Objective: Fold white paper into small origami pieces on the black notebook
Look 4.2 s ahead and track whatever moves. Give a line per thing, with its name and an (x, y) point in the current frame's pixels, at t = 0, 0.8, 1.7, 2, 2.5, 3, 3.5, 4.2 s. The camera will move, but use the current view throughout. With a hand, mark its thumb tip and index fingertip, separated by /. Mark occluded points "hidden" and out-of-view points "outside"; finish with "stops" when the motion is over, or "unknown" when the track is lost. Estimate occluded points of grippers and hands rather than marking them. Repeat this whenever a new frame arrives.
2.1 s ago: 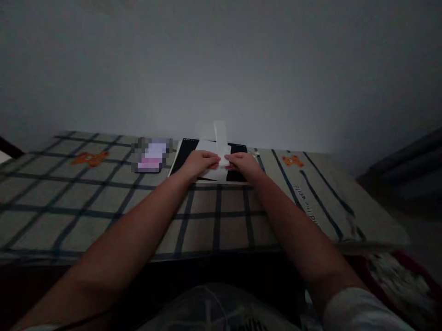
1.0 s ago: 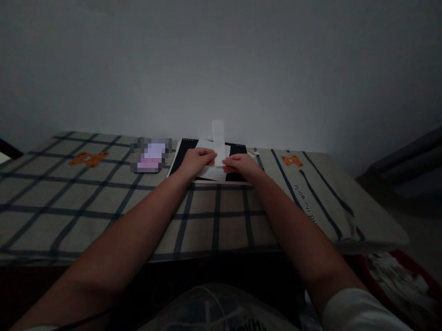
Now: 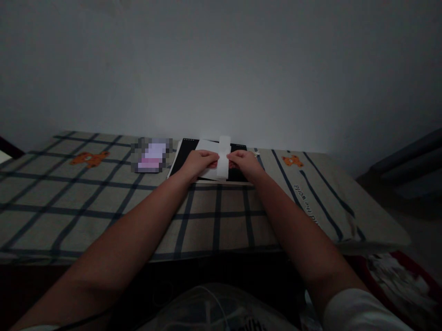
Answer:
small folded white paper: (224, 157) (221, 165) (219, 169) (220, 171) (221, 173) (219, 173) (220, 172) (224, 163)

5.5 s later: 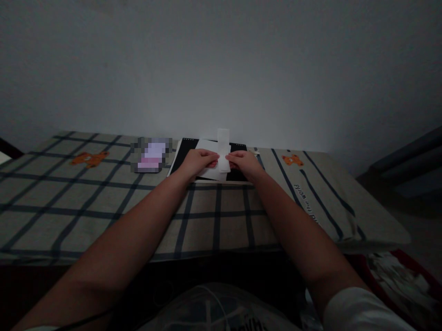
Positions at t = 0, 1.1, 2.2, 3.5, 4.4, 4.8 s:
small folded white paper: (224, 151) (223, 146) (222, 144) (223, 155) (223, 162) (223, 164)

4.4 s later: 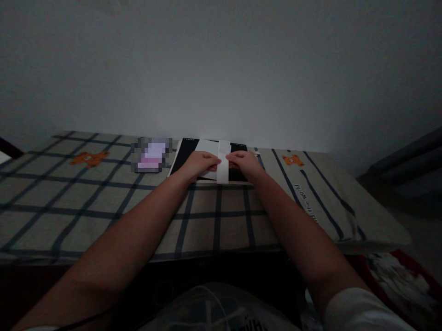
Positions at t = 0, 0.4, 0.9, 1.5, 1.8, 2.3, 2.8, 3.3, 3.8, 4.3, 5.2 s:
small folded white paper: (223, 162) (224, 164) (223, 167) (223, 171) (222, 169) (224, 170) (223, 171) (220, 161) (223, 158) (222, 159) (218, 156)
left hand: (221, 161)/(220, 163) (221, 159)/(220, 161) (221, 160)/(220, 161) (223, 160)/(222, 162) (222, 159)/(220, 161) (222, 161)/(221, 162) (224, 162)/(222, 163) (218, 153)/(216, 154) (224, 155)/(221, 154) (224, 154)/(221, 148) (220, 154)/(211, 152)

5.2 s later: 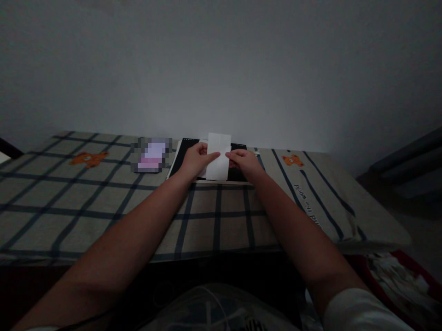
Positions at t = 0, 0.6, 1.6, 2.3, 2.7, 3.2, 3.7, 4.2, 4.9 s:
left hand: (220, 155)/(211, 152) (217, 151)/(212, 147) (214, 150)/(208, 142) (217, 154)/(215, 144) (219, 153)/(218, 150) (215, 147)/(212, 150) (218, 149)/(216, 151) (217, 151)/(214, 156) (217, 148)/(214, 151)
right hand: (225, 154)/(226, 157) (228, 153)/(231, 148) (230, 152)/(233, 148) (230, 155)/(228, 143) (230, 153)/(228, 150) (229, 151)/(228, 150) (226, 155)/(226, 158) stops

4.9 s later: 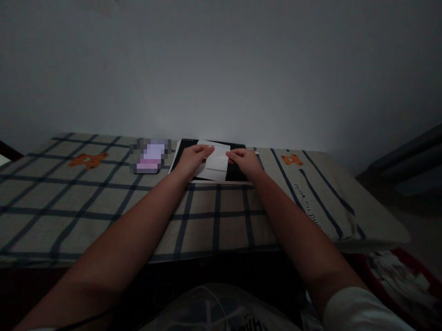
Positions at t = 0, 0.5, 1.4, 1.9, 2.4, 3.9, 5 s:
left hand: (216, 148)/(213, 151) (217, 149)/(214, 149) (218, 159)/(215, 160) (216, 159)/(211, 160) (218, 153)/(213, 160) (219, 154)/(216, 156) (223, 162)/(217, 164)

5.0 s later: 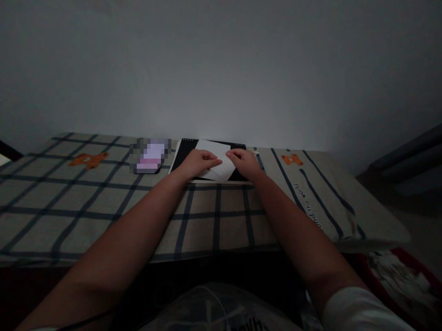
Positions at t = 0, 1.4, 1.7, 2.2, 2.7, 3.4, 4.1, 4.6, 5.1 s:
small folded white paper: (222, 165) (219, 155) (220, 156) (220, 156) (218, 152) (216, 152) (217, 153) (218, 162) (218, 157)
left hand: (223, 162)/(217, 164) (216, 153)/(212, 156) (217, 153)/(212, 155) (217, 153)/(212, 155) (213, 149)/(209, 152) (212, 149)/(208, 152) (212, 149)/(208, 152) (216, 153)/(213, 154) (211, 148)/(209, 143)
right hand: (227, 154)/(224, 157) (228, 151)/(228, 154) (230, 149)/(230, 153) (232, 146)/(232, 153) (226, 155)/(226, 157) (224, 165)/(224, 161) (225, 156)/(226, 154) stops

